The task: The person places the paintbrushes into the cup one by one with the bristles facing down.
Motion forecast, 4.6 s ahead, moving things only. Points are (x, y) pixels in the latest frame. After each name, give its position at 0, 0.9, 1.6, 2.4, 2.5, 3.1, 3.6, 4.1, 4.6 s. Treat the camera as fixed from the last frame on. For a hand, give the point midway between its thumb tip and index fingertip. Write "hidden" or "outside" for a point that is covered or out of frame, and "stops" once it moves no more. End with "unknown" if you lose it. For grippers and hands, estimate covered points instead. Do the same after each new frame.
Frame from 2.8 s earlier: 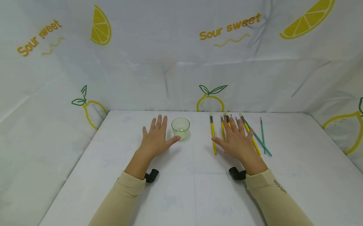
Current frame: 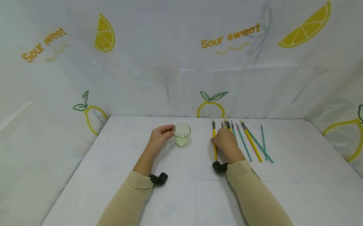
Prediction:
yellow flat paintbrush: (214, 139) (208, 120) (196, 104) (187, 115) (187, 116) (184, 119) stops
right hand: (219, 142) (212, 119) (198, 106) (190, 118) (190, 118) (188, 120) (187, 121) (187, 121) (190, 119)

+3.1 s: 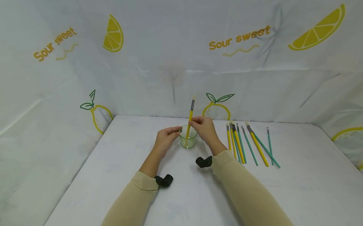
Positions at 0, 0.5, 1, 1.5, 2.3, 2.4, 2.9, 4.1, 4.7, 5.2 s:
slimmer yellow flat paintbrush: (229, 141) (229, 141) (229, 141) (229, 141) (229, 141) (229, 141) (229, 141) (225, 138) (218, 130) (213, 114)
right hand: (194, 121) (192, 122) (192, 122) (196, 121) (232, 120) (235, 123) (234, 139) (229, 134) (224, 123) (218, 111)

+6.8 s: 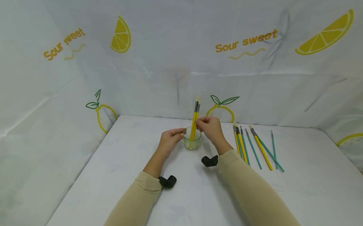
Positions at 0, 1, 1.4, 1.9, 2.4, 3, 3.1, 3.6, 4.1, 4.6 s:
right hand: (200, 121) (199, 123) (207, 121) (235, 123) (246, 136) (244, 141) stops

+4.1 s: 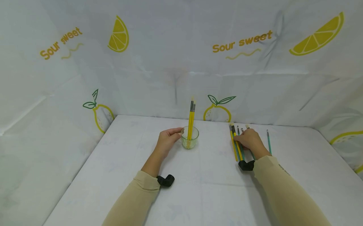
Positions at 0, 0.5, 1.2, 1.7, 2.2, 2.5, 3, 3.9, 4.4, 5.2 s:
yellow round paintbrush: (238, 144) (237, 142) (233, 129) (224, 116) (213, 109) (211, 109) (203, 114) (196, 120) stops
right hand: (242, 142) (242, 141) (237, 127) (227, 115) (216, 109) (213, 109) (206, 115) (199, 122) (197, 124) (204, 121)

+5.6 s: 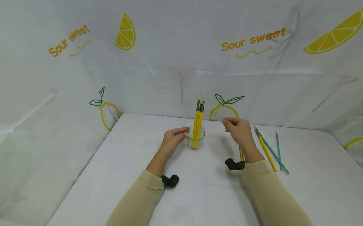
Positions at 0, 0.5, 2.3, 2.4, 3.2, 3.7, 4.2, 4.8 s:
thin teal paintbrush: (279, 151) hidden (279, 151) (279, 150) (280, 140) (270, 125) (245, 111) (216, 109)
right hand: (228, 120) (260, 124) (286, 154) unknown

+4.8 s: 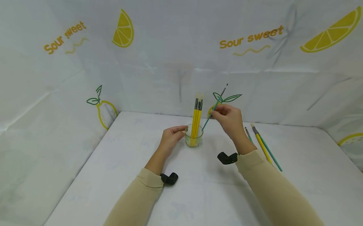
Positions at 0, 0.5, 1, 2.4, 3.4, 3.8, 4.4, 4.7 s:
thin teal paintbrush: (215, 107) (205, 114) (200, 118) (194, 122) stops
right hand: (216, 111) (208, 117) (204, 123) (199, 124) (227, 116) (246, 123) (256, 140) (257, 144)

